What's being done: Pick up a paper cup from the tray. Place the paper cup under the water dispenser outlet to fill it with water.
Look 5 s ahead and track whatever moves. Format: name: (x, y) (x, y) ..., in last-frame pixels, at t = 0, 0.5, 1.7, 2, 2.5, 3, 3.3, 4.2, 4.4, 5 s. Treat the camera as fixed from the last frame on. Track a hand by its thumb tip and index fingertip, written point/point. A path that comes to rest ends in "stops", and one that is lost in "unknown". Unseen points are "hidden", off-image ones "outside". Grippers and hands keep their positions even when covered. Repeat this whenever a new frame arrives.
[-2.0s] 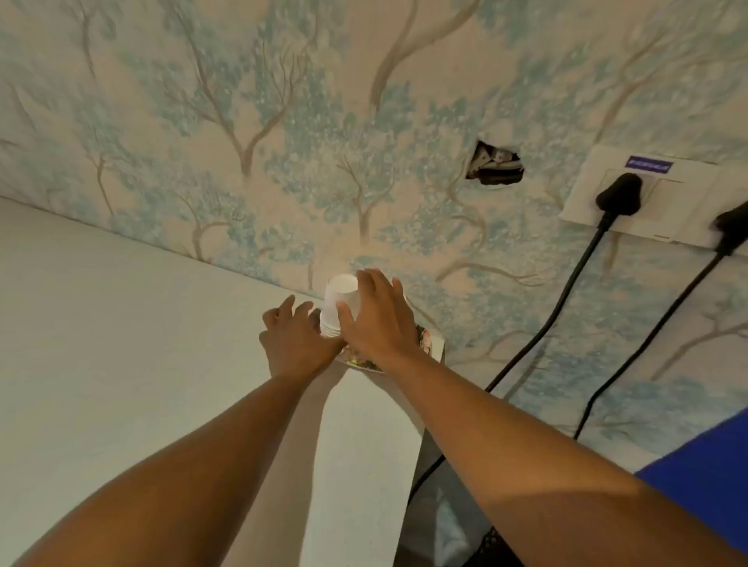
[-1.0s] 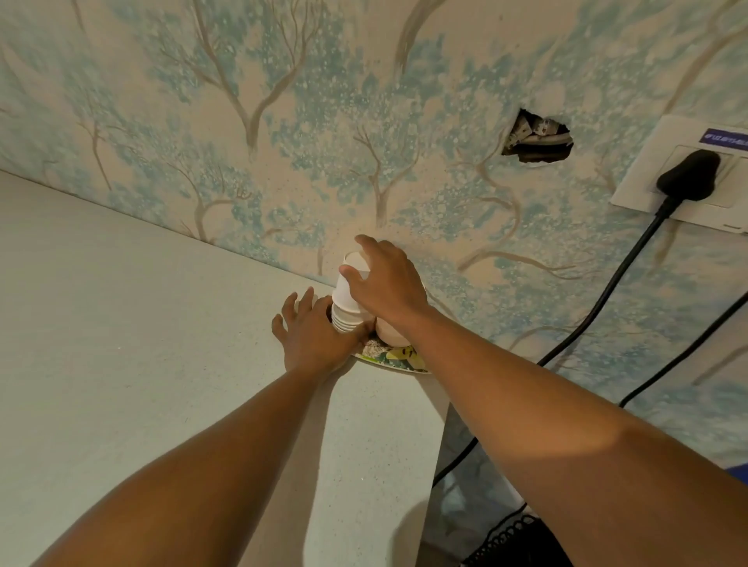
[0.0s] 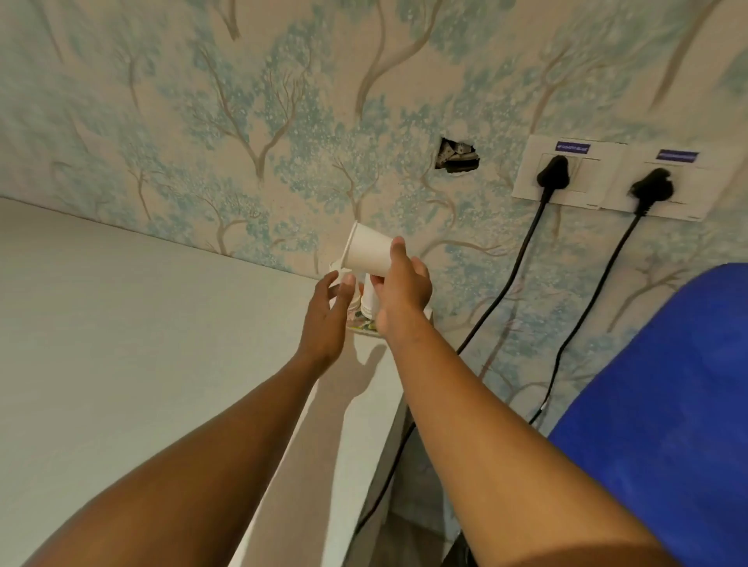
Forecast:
white paper cup: (370, 250) (402, 363) outside outside outside outside outside outside outside outside
left hand: (348, 277)/(343, 272) (415, 365)/(392, 332) outside outside outside outside outside outside stops
right hand: (395, 242)/(405, 257) (431, 363)/(415, 361) outside outside outside outside outside outside outside outside

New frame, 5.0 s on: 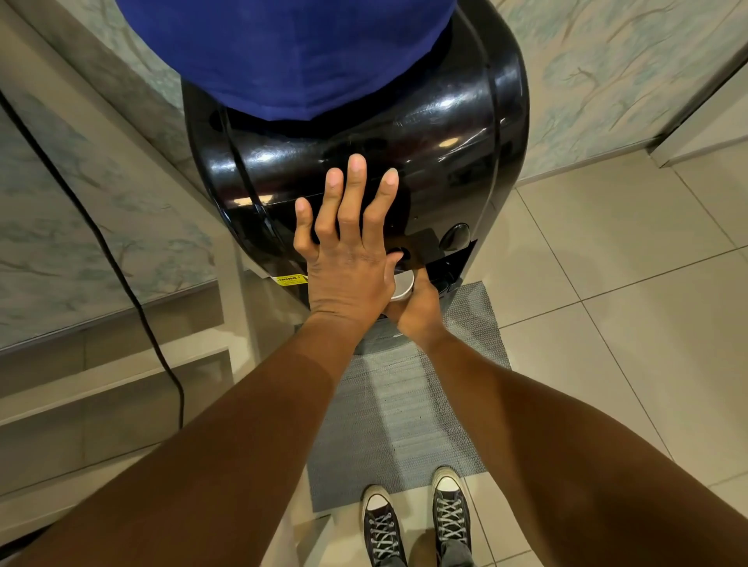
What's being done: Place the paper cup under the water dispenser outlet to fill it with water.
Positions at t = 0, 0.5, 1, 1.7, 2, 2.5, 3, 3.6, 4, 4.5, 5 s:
white paper cup: (401, 284) (403, 282) (402, 282) (404, 282) (403, 283) (402, 284) (403, 284) (403, 298) (408, 326) (417, 322) (377, 259)
left hand: (397, 251)/(379, 172) (397, 252)/(379, 171) (397, 252)/(378, 171) (399, 254)/(381, 172) (398, 253)/(381, 171) (398, 253)/(379, 171) (398, 255)/(379, 171) (404, 264)/(378, 173) (402, 260)/(379, 171) (435, 243)/(372, 182) (428, 261)/(286, 166)
right hand: (403, 259)/(389, 262) (407, 255)/(391, 258) (405, 255)/(390, 255) (404, 256)/(390, 258) (400, 257)/(389, 258) (403, 256)/(390, 260) (404, 260)/(392, 262) (385, 314)/(398, 286) (390, 349)/(412, 307) (376, 351)/(410, 290) (333, 313)/(381, 207)

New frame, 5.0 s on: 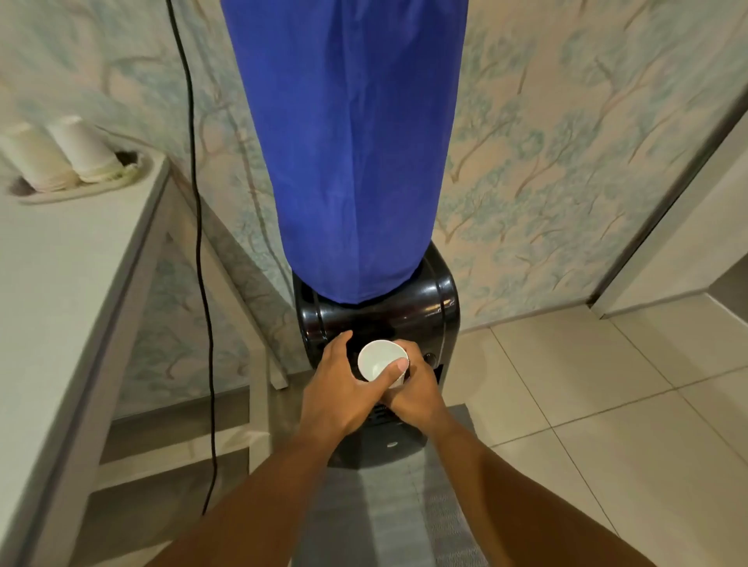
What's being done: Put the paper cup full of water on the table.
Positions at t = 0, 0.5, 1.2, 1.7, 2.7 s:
white paper cup: (383, 365) (334, 315) (173, 276) outside outside
left hand: (401, 364)/(349, 325) (368, 326)/(328, 289) (200, 288)/(161, 248) outside outside
right hand: (363, 388)/(386, 343) (314, 333)/(339, 290) (161, 311)/(190, 247) outside outside

